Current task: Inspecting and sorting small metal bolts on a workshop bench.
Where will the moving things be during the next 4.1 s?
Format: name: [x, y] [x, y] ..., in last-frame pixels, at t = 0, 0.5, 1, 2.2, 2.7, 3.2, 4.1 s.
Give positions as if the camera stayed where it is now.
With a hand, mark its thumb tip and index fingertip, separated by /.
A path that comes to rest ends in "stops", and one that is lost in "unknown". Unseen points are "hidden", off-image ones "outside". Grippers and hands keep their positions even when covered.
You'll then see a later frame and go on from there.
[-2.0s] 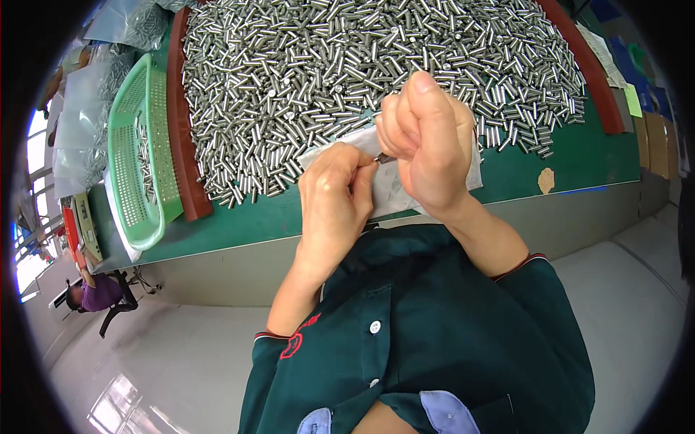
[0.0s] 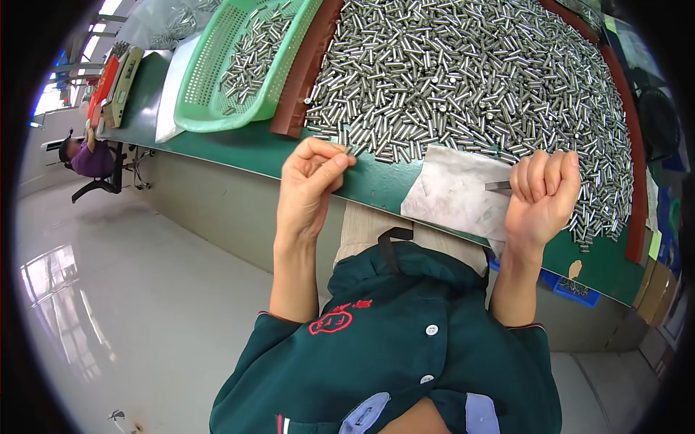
small steel bolts: [347, 153] [357, 148] [352, 151] [412, 161] [407, 163] [399, 161] hidden
left hand: [339, 157]/[332, 154] [345, 148]/[365, 138] [346, 147]/[370, 142] [406, 163]/[424, 163] [399, 152]/[421, 161] [401, 163]/[414, 167] [307, 153]/[304, 149]

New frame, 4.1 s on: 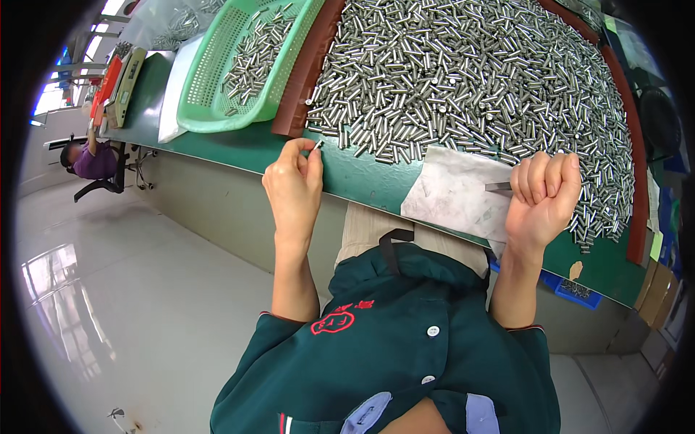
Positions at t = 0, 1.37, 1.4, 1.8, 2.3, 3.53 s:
flat metal scraper blade: [498, 188] [519, 179] [519, 181] [508, 183] [498, 185] hidden
small steel bolts: [318, 145] [268, 201] [272, 200] [298, 187] [362, 142] hidden
left hand: [310, 153]/[307, 149] [266, 208]/[263, 205] [268, 207]/[266, 204] [292, 194]/[300, 178] [359, 149]/[379, 138] [389, 147]/[376, 142]
right hand: [570, 157]/[552, 192] [585, 145]/[574, 183] [584, 146]/[573, 183] [581, 152]/[567, 191] [575, 156]/[556, 191] unknown

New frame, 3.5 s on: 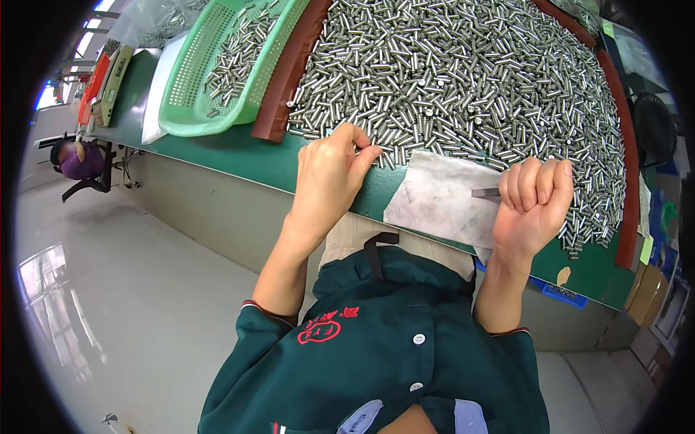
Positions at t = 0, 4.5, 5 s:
left hand: [373, 152]/[358, 147] [303, 190]/[314, 176] [263, 204]/[268, 197]

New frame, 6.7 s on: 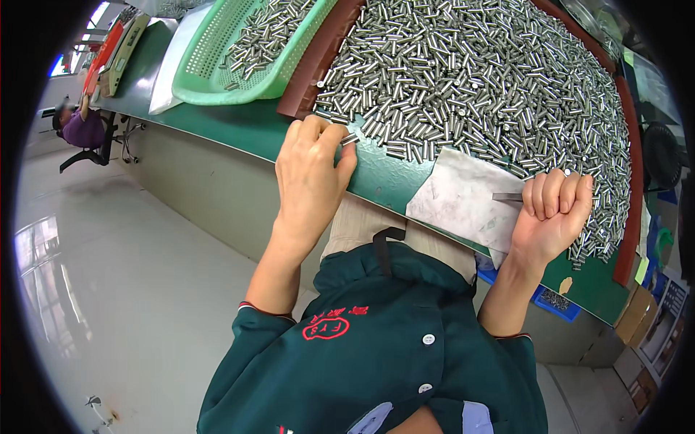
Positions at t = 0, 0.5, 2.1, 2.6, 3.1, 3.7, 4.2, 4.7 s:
pair of small steel bolts: [349, 140] [360, 135] [335, 137] [467, 206] [472, 198] stops
left hand: [343, 146]/[339, 139] [352, 140]/[350, 137] [327, 135]/[346, 132] [450, 207]/[462, 201] [341, 168]/[351, 154] [334, 181]/[360, 165] [233, 192]/[234, 182] [210, 207]/[203, 202]

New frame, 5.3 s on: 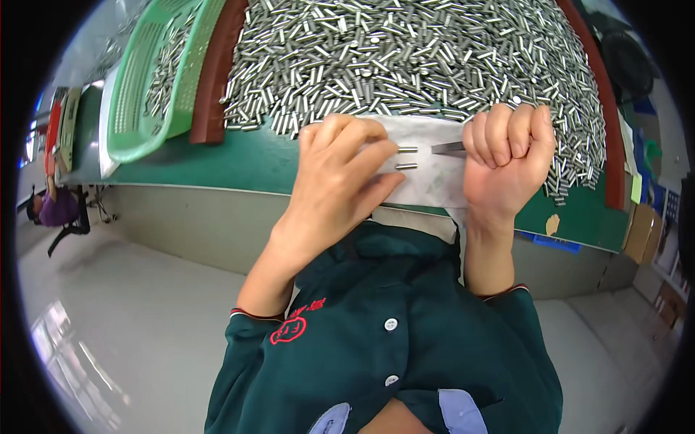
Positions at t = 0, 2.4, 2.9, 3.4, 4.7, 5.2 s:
flat metal scraper blade: [447, 148] [461, 155] [460, 154] [460, 153] [459, 163] [458, 164]
left hand: [386, 175]/[390, 155] [398, 164]/[406, 154] stops
right hand: [540, 109]/[518, 153] [519, 104]/[499, 149] unknown

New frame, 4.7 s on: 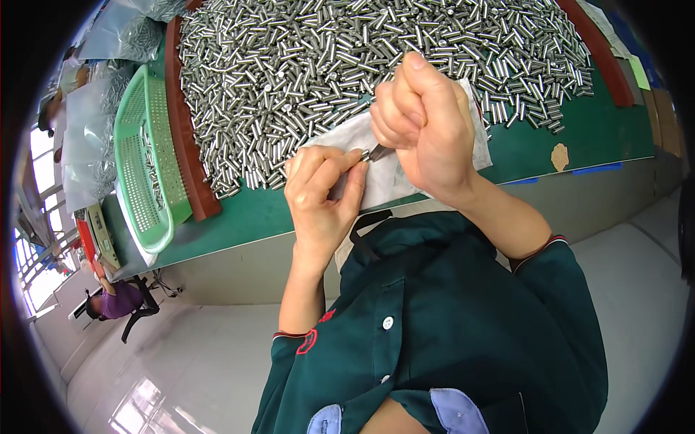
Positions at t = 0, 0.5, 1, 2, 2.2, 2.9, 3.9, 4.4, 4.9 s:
pair of small steel bolts: [364, 156] [366, 157] [365, 157] [333, 150] [324, 148] hidden hidden hidden hidden
left hand: [358, 167]/[354, 159] [359, 168]/[354, 160] [360, 169]/[356, 161] [334, 159]/[329, 151] [324, 160]/[317, 136] [231, 174]/[248, 154] [289, 194]/[278, 185] [281, 198]/[268, 196] [275, 195]/[272, 196]
right hand: [413, 58]/[421, 119] [421, 57]/[426, 120] [396, 87]/[405, 148] [411, 65]/[420, 126] [413, 61]/[421, 123] [422, 58]/[429, 117] [423, 56]/[434, 114] unknown

